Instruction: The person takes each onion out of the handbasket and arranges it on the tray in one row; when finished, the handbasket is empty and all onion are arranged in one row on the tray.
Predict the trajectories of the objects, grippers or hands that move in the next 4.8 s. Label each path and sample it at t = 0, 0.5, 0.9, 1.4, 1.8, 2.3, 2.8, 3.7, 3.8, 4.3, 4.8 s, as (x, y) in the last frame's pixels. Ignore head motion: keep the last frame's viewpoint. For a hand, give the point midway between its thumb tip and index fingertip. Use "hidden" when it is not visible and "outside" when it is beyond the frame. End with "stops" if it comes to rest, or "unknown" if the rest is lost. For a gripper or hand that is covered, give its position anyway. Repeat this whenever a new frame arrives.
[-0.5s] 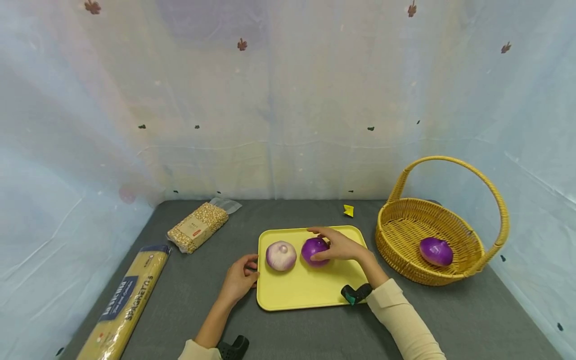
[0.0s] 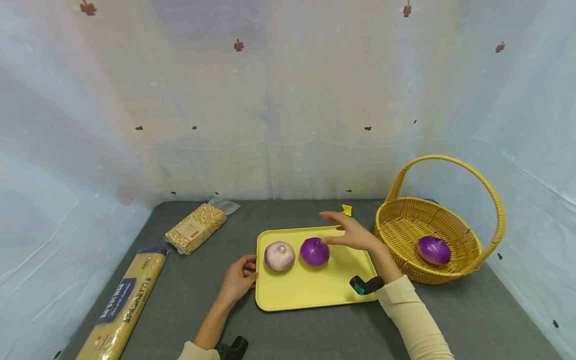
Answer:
right hand: (319, 228) (338, 215) (350, 211) (362, 208) (371, 207) (382, 207) (393, 206) (406, 209) (407, 209) (412, 213) (418, 218)

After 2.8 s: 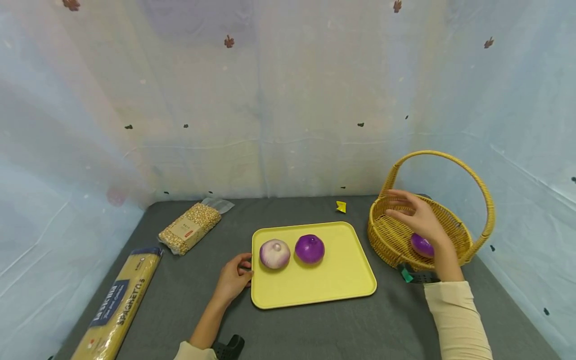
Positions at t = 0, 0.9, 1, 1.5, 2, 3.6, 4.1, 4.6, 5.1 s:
oval purple onion: (426, 245) (426, 245) (426, 245) (426, 245) (426, 245) (425, 243) (423, 242) (422, 239) (418, 233)
right hand: (386, 202) (399, 204) (400, 205) (405, 208) (411, 213) (407, 233) (407, 237) (406, 235) (403, 227)

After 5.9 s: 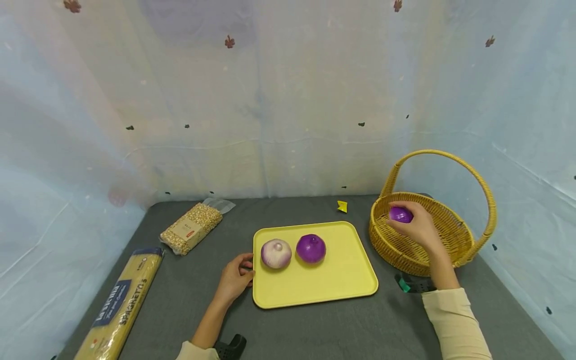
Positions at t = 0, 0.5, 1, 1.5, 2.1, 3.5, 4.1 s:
oval purple onion: (402, 218) (386, 215) (367, 218) (353, 225) (346, 236) (343, 240) hidden
right hand: (387, 213) (370, 213) (351, 218) (337, 226) (332, 237) (329, 238) unknown

